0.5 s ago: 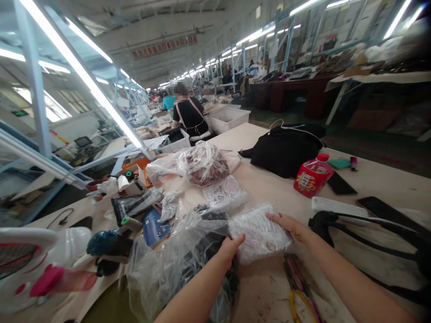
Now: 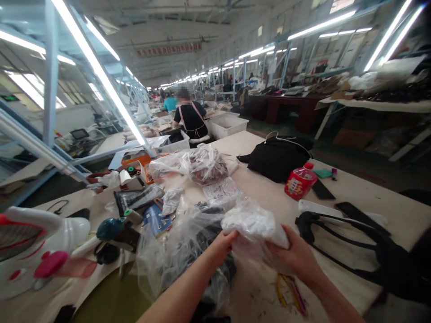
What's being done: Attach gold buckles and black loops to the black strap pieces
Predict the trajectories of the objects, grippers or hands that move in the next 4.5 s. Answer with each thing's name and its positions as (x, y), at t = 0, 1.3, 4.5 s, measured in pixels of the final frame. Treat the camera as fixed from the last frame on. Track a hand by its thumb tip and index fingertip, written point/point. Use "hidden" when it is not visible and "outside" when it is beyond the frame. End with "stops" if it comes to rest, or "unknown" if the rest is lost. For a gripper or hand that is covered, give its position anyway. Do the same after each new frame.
clear plastic packaging bag: (255, 229) outside outside
stack of white paper-wrapped buckles: (255, 224) outside outside

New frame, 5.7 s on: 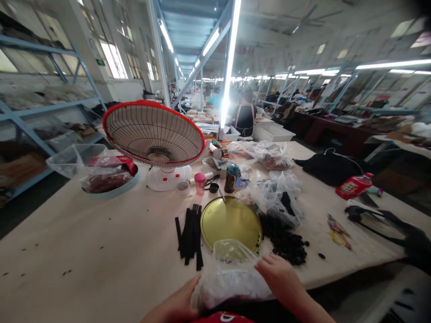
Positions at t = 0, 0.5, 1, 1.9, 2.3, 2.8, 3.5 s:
clear plastic packaging bag: (232, 276) (227, 248) (229, 244) (234, 213) (240, 221) (252, 231) (237, 230)
stack of white paper-wrapped buckles: (232, 287) (227, 255) (227, 255) (232, 214) (238, 220) (246, 231) (237, 216)
left hand: (196, 307)/(205, 275) (211, 251)/(206, 247) (217, 271)/(211, 252) (217, 208)/(215, 216) (218, 203)/(218, 209) (236, 210)/(236, 220) (226, 216)/(227, 226)
right hand: (257, 264)/(261, 275) (253, 227)/(253, 228) (251, 275)/(250, 277) (247, 201)/(249, 209) (259, 231)/(261, 241) (242, 231)/(235, 234) (238, 234)/(234, 234)

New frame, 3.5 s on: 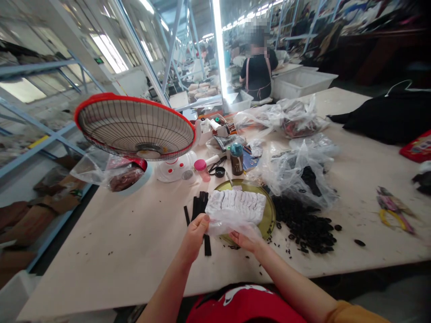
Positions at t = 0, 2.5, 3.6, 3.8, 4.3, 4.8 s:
clear plastic packaging bag: (232, 224) (162, 236) (127, 247) (125, 244) (152, 229) (152, 229)
stack of white paper-wrapped buckles: (236, 206) (245, 223) stops
white tissue wrapper: hidden (213, 214) (199, 217) (199, 217) (212, 214) (217, 210)
left hand: (209, 217)/(214, 225) (211, 232)/(205, 222) (148, 241)/(154, 235) (150, 233)/(156, 228) (215, 219)/(210, 215) (215, 209)/(216, 210)
right hand: (240, 223)/(235, 224) (238, 195)/(239, 193) unknown

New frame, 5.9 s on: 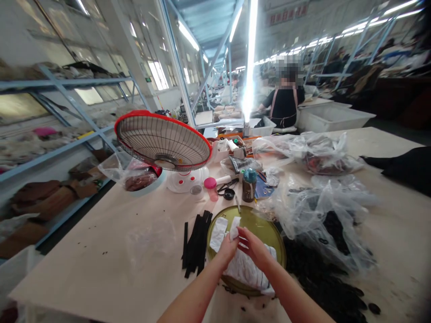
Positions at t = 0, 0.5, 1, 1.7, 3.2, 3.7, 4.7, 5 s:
white tissue wrapper: (235, 228) (245, 216) (248, 208) (169, 222) (173, 221) stops
white tissue sheet: hidden hidden hidden (245, 218) (240, 235) (233, 230) (244, 220) (245, 221)
small white buckle packet: (218, 234) (218, 234) (218, 234) (218, 234) (221, 224) (220, 231) (219, 246) (220, 242)
left hand: (242, 236)/(240, 233) (240, 205)/(245, 208) (244, 200)/(247, 202) (155, 228)/(144, 228) (224, 233)/(223, 234) (233, 219)/(231, 219) (218, 245)/(215, 243) (221, 251)/(222, 241)
right hand: (245, 230)/(239, 229) (249, 218)/(244, 220) (245, 227)/(244, 224) (239, 228)/(240, 225) (246, 228)/(246, 232) (234, 222)/(232, 219) (247, 207)/(253, 213) (249, 206)/(255, 212)

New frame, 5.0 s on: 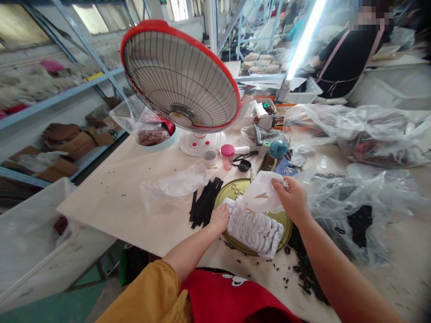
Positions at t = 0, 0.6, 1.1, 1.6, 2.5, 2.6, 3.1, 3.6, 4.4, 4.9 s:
white tissue sheet: (261, 194) (271, 202) (264, 210) (264, 210) (264, 210) (264, 210) (264, 210) (264, 210) (254, 210) (256, 194)
small white buckle packet: (228, 207) (224, 198) (230, 202) (230, 205) (231, 197) (233, 198) (233, 196) (232, 197) (231, 202) (231, 205)
left hand: (227, 214)/(228, 206) (225, 208)/(221, 200) (224, 202)/(226, 200) (233, 210)/(229, 211) (227, 198)/(228, 202) (228, 198)/(227, 204) (231, 200)/(234, 203) (235, 206)/(230, 203) (251, 186)/(254, 186) (231, 213)/(227, 214)
right hand: (274, 180)/(277, 188) (282, 184)/(286, 184) (237, 212)/(236, 213) (243, 212)/(244, 214) unknown

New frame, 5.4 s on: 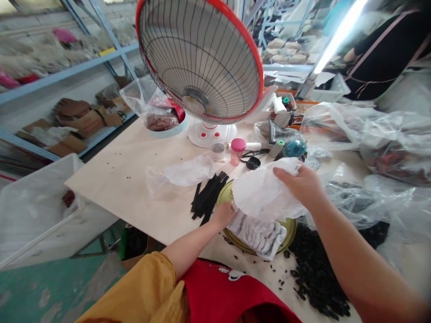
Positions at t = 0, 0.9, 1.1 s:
white tissue sheet: (266, 191) (299, 183) (279, 202)
small white buckle packet: (234, 206) (235, 200) (233, 197)
right hand: (278, 167)/(282, 167) (345, 174)/(361, 162) (306, 185)/(311, 179)

